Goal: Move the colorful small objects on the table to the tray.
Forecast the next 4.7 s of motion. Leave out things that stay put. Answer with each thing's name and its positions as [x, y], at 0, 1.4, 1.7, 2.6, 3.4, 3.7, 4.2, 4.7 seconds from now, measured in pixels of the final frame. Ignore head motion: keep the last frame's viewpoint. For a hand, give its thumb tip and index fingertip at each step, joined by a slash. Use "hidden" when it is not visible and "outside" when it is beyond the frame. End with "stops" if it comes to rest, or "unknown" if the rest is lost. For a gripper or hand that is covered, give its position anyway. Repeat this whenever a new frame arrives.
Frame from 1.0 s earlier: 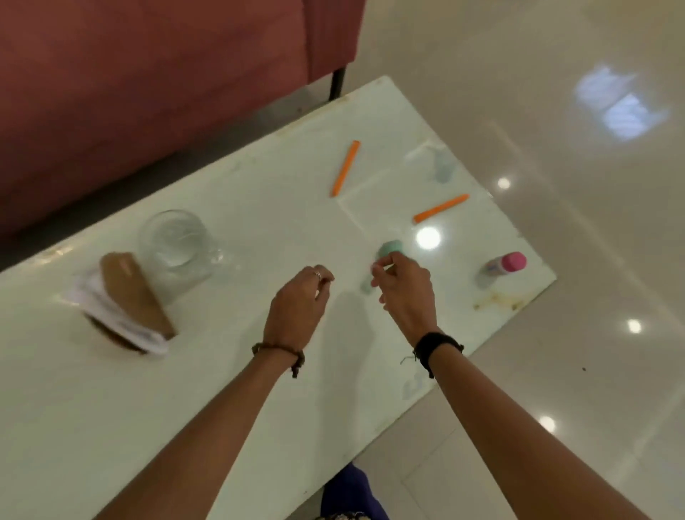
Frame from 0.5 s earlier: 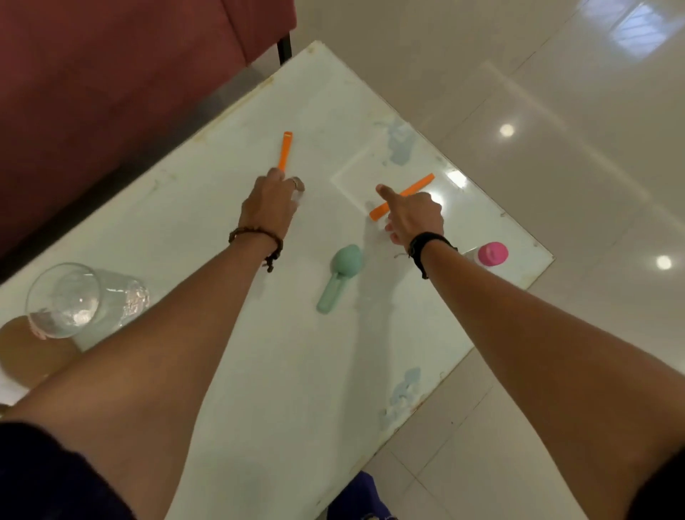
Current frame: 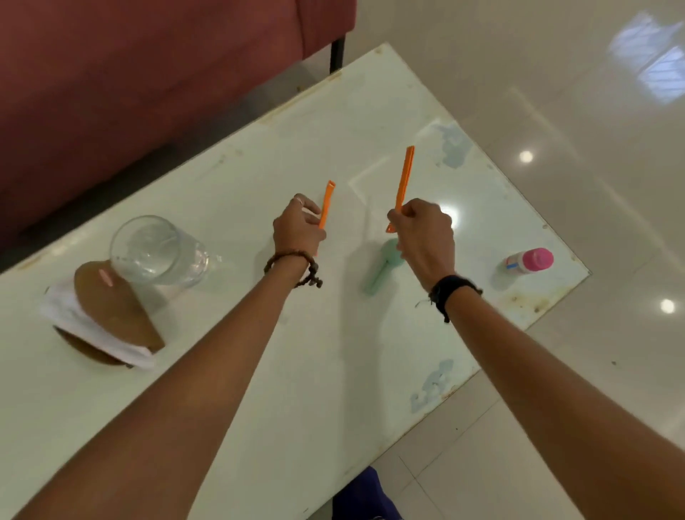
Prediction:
orange bag clip: [325, 207] outside outside hidden hidden hidden hidden outside
orange bag clip: [402, 188] outside outside hidden hidden hidden hidden outside
mint green plastic scoop: [386, 261] [386, 261] [386, 261] [386, 261] [388, 259] [383, 284] [210, 401] outside
small bottle with pink cap: [530, 261] [530, 261] [530, 261] [530, 261] [530, 261] [506, 275] [257, 400] outside
left hand: [316, 235]/[320, 214] outside outside [189, 419]/[201, 409] [394, 279]/[377, 262] [380, 297]/[369, 283] [201, 431]/[185, 418] outside
right hand: [395, 216]/[392, 228] outside outside [225, 393]/[220, 393] [510, 260]/[546, 257] [490, 271]/[506, 269] [225, 421]/[237, 399] outside

